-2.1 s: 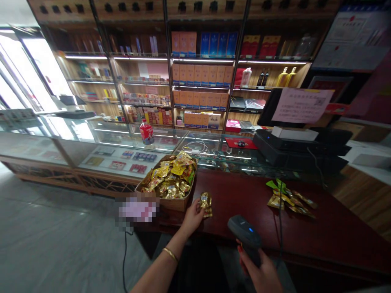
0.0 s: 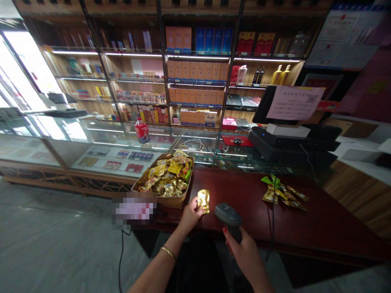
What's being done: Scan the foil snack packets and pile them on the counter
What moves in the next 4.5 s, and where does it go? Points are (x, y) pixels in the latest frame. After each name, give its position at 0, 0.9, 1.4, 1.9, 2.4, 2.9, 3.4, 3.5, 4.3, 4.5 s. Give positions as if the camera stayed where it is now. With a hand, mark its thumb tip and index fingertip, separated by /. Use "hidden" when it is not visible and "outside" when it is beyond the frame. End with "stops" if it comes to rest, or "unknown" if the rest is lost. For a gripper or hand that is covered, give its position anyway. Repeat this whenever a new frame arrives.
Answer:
black handheld barcode scanner: (229, 219) (261, 233) (253, 227) (245, 223) (233, 206) (236, 207) (237, 206) (238, 206) (229, 215) (229, 215)
gold foil snack packet: (203, 201) (239, 204) (275, 198) hidden hidden hidden hidden hidden hidden hidden
left hand: (203, 208)/(203, 198) (240, 211)/(235, 194) (276, 206)/(277, 193) (183, 182)/(186, 178) (171, 193)/(166, 183) (181, 189)/(185, 179) (202, 201)/(200, 192) (205, 205)/(203, 191) (201, 200)/(194, 185) (201, 200)/(194, 186)
right hand: (225, 227)/(225, 233) (256, 241)/(252, 247) unknown

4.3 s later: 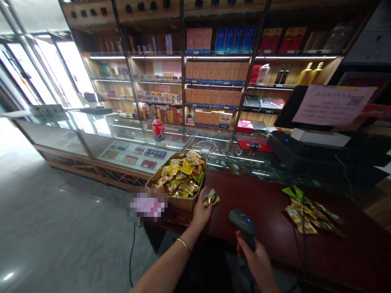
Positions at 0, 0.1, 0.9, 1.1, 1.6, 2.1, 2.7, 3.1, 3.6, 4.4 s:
black handheld barcode scanner: (244, 226) (244, 226) (268, 239) (266, 240) (252, 239) (253, 241) (250, 250) (245, 244) (239, 239) (236, 237)
gold foil snack packet: (211, 199) (211, 198) (266, 202) (286, 194) stops
gold foil snack packet: hidden hidden hidden hidden hidden (213, 206) (211, 209) (210, 209) (211, 208) (218, 216)
left hand: (212, 204)/(206, 188) (212, 204)/(206, 188) (260, 209)/(254, 194) (231, 193)/(235, 184) (183, 177)/(185, 178) (213, 219)/(217, 214) (205, 215)/(209, 206) (206, 215)/(210, 207) (206, 215)/(210, 207) (216, 215)/(222, 201)
right hand: (237, 233)/(237, 243) (239, 234)/(239, 246) (263, 250)/(258, 248) (259, 249)/(255, 248) (247, 247)/(244, 255) (247, 251)/(245, 257) (246, 261)/(247, 274) (242, 256)/(241, 260) (237, 249)/(234, 255) (241, 251)/(236, 243)

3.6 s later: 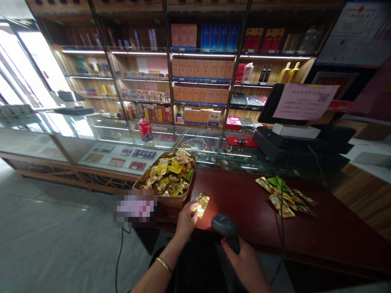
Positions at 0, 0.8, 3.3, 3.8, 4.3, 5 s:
black handheld barcode scanner: (227, 230) (224, 228) hidden (241, 233) (240, 234) (237, 234)
gold foil snack packet: (201, 204) (208, 211) hidden hidden hidden hidden
gold foil snack packet: hidden hidden (157, 170) (205, 202) stops
left hand: (196, 212)/(200, 203) (206, 210)/(211, 196) (158, 177)/(161, 176) (200, 199)/(200, 197) stops
right hand: (225, 239)/(223, 245) (229, 241)/(225, 234) unknown

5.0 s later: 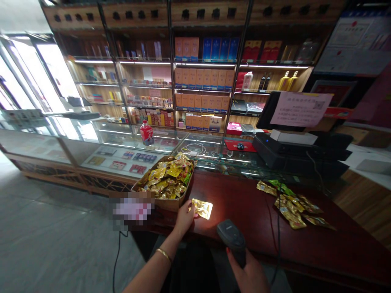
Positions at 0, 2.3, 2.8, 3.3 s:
black handheld barcode scanner: (232, 239) hidden (226, 244) (229, 244)
gold foil snack packet: (202, 209) (260, 198) stops
left hand: (198, 204)/(197, 204) (233, 197)/(232, 185) (159, 197)/(158, 186) (180, 180)/(176, 180)

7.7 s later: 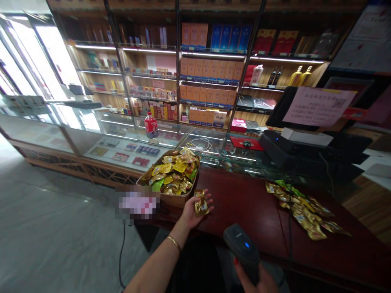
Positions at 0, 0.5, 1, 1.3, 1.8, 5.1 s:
gold foil snack packet: (201, 203) (200, 204) (202, 205) (201, 205) (202, 206) (284, 214)

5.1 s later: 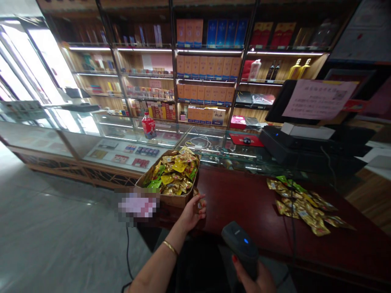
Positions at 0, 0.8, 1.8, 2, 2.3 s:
black handheld barcode scanner: (241, 245) (238, 246) (232, 240) (231, 241) (230, 238)
gold foil snack packet: (198, 200) (198, 202) (205, 205) stops
left hand: (201, 194)/(205, 196) (199, 202)/(206, 191) (211, 206)/(208, 198) stops
right hand: (235, 255)/(237, 265) (232, 255)/(233, 266) (228, 249)/(227, 251) (227, 250)/(227, 250) (226, 247)/(226, 246)

